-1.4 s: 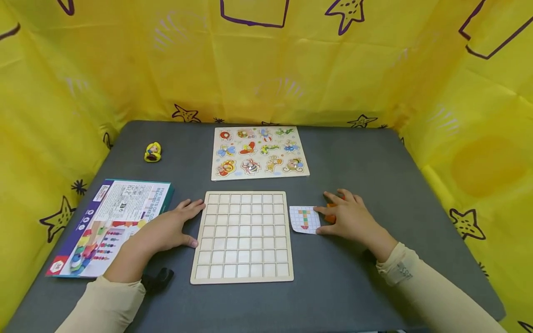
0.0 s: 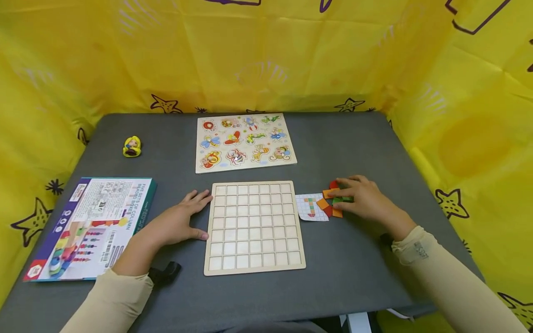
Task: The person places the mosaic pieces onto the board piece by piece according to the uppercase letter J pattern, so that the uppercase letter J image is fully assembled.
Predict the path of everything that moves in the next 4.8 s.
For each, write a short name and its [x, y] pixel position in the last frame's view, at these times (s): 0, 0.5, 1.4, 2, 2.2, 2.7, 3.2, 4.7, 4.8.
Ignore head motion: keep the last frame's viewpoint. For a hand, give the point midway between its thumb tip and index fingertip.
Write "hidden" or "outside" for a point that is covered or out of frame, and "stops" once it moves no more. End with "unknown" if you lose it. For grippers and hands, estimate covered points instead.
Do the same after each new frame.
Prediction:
orange square tile: [322, 204] [322, 204] [323, 202] [324, 200] [323, 199] [324, 199] [303, 198] [242, 200] [242, 200]
right hand: [330, 202] [323, 202] [325, 204] [326, 204] [326, 202] [325, 203] [305, 203] [253, 195] [263, 192]

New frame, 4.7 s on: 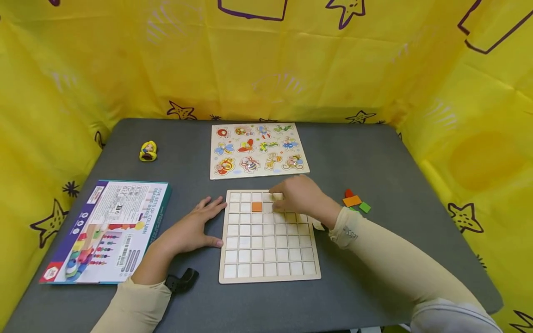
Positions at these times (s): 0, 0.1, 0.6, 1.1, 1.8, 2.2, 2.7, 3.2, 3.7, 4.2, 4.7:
orange square tile: [355, 200] [355, 200] [355, 200] [357, 200] [361, 197] [359, 195] [310, 198] [280, 206] stops
right hand: [268, 202] [278, 199] [354, 195] [359, 202] [364, 200] [362, 199] [313, 202] [280, 209] [279, 209] [336, 199] [368, 211]

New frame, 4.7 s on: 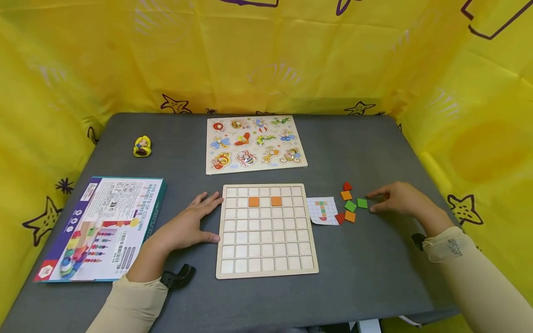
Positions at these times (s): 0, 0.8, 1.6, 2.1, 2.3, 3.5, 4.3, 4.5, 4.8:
green square tile: [362, 203] [357, 199] [268, 197] [265, 201] stops
orange square tile: [346, 195] [346, 195] [346, 195] [346, 195] [346, 195] [346, 195] [346, 195] [346, 194] [324, 193]
right hand: [367, 205] [360, 203] [270, 201] [265, 203] [265, 204] [353, 198] [349, 198] [349, 198] [326, 199]

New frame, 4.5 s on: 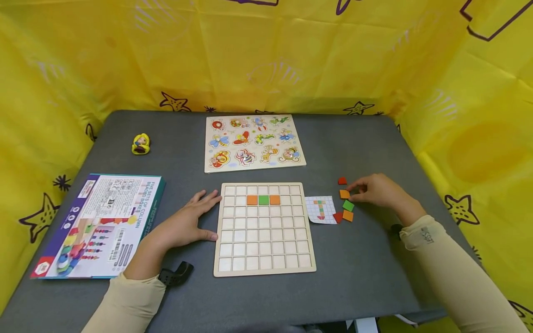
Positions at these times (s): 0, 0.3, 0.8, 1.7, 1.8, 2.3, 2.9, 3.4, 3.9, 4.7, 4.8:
orange square tile: [344, 193] [322, 193] [265, 211] stops
green square tile: [348, 205] [348, 205] [348, 205] [348, 205] [348, 205] [348, 205] [348, 205] [349, 205] [345, 203] [265, 219] [265, 221]
right hand: [347, 198] [324, 198] [267, 213] [264, 213] [263, 214] [310, 200] [349, 206] [353, 207] [349, 206] [270, 222] [269, 223]

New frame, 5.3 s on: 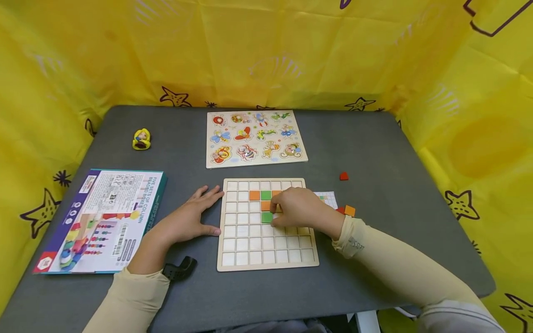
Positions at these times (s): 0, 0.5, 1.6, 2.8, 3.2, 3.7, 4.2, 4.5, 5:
orange square tile: [350, 211] [350, 211] [352, 210] [283, 222] [269, 228] stops
right hand: [271, 220] [273, 220] [354, 215] [289, 224] [273, 231] [270, 233] [299, 211] [342, 180] [346, 178]

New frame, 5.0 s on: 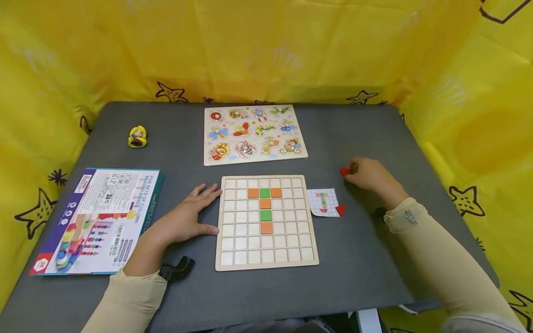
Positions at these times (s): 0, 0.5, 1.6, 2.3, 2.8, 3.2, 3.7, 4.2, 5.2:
red quarter-circle tile: [345, 171] [344, 171] [343, 172] [272, 239] [269, 240] stops
right hand: [347, 175] [347, 174] [343, 176] [273, 242] [270, 244] [267, 246] [268, 245] [335, 210] [344, 213]

